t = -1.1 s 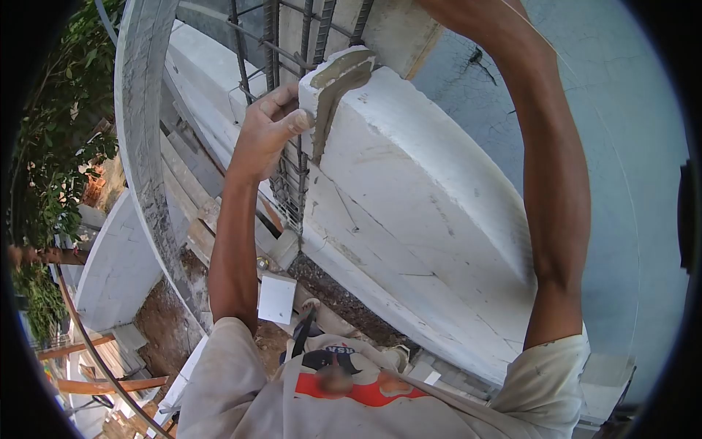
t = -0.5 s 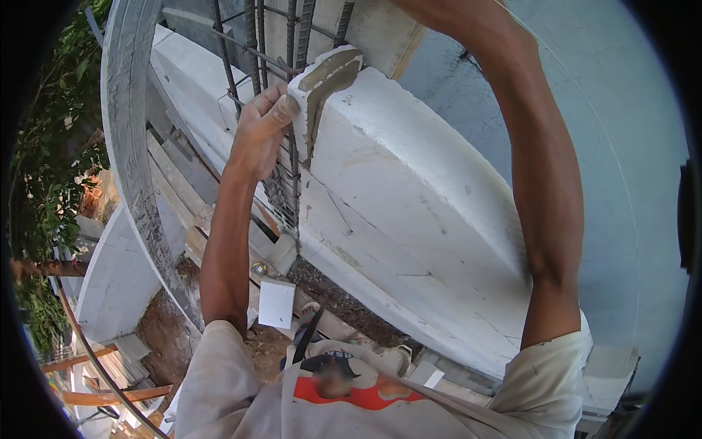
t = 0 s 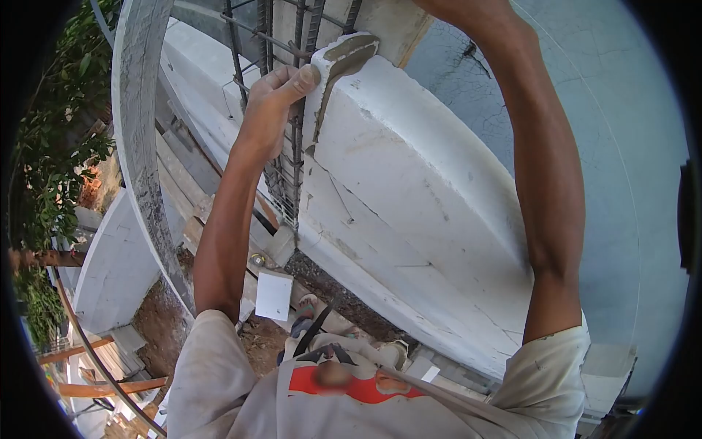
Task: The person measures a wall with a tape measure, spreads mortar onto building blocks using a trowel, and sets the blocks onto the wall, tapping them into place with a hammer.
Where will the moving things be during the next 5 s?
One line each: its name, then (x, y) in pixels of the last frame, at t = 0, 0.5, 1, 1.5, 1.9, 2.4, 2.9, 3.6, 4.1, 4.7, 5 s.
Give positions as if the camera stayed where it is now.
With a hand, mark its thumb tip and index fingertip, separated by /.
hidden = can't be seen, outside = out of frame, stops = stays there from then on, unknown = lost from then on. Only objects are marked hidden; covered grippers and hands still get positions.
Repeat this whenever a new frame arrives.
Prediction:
thin white block piece with mortar: (331, 68) (327, 55) (314, 50) (314, 50) (314, 50) (314, 50) (334, 55) (341, 57) (339, 59) stops
claw hammer with wooden handle: hidden (630, 380) (630, 380) (621, 386) (612, 391) (598, 398) (506, 129) (415, 7) (402, 20) (427, 23) (424, 32)
left hand: (311, 69)/(312, 76) (300, 70)/(314, 70) (297, 97)/(292, 83) (268, 188)/(260, 171) (282, 242)/(279, 224) (296, 117)/(288, 102) (318, 76)/(324, 76) (318, 78)/(316, 81) (315, 78)/(322, 79) (318, 86)/(319, 87) (325, 93)/(315, 93)
right hand: outside outside (545, 383)/(542, 382) (625, 385)/(630, 378) (618, 393)/(623, 390) (582, 408)/(597, 399) (526, 210)/(543, 159) (444, 68)/(441, 25) (438, 71)/(431, 33) (446, 78)/(454, 46) (451, 83)/(444, 43)

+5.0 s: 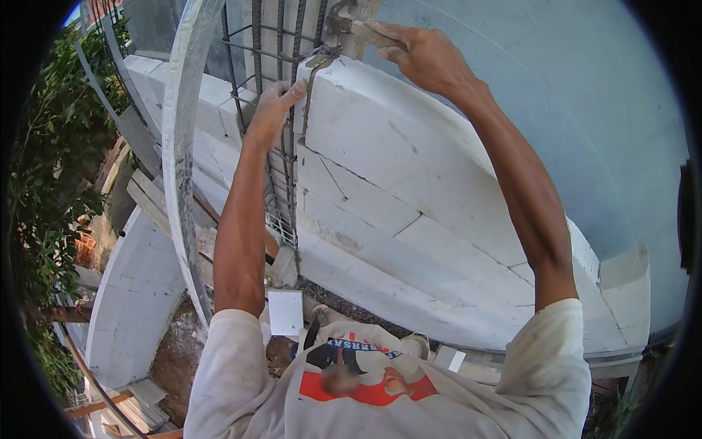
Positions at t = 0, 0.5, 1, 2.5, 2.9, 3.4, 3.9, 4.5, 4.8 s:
claw hammer with wooden handle: (367, 32) (362, 41) (361, 43) (659, 305) (654, 294) hidden hidden hidden hidden
mortar trowel: (401, 363) (401, 363) (401, 363) (401, 363) (401, 363) (401, 363) (406, 362) (399, 368) (379, 377)
left hand: (309, 82)/(300, 90) (304, 82)/(303, 91) (306, 87)/(302, 90) (364, 312)/(361, 311) (360, 322)/(365, 315) (366, 346)/(355, 341) (350, 353)/(354, 326) (350, 349)/(356, 324) (349, 346)/(357, 322)
right hand: (389, 56)/(379, 34) (383, 64)/(376, 38) (380, 60)/(375, 39) (651, 318)/(657, 312) (650, 308)/(653, 291) (550, 352)/(556, 350) (405, 359)/(406, 364) (389, 374)/(392, 377) (372, 383)/(373, 385)

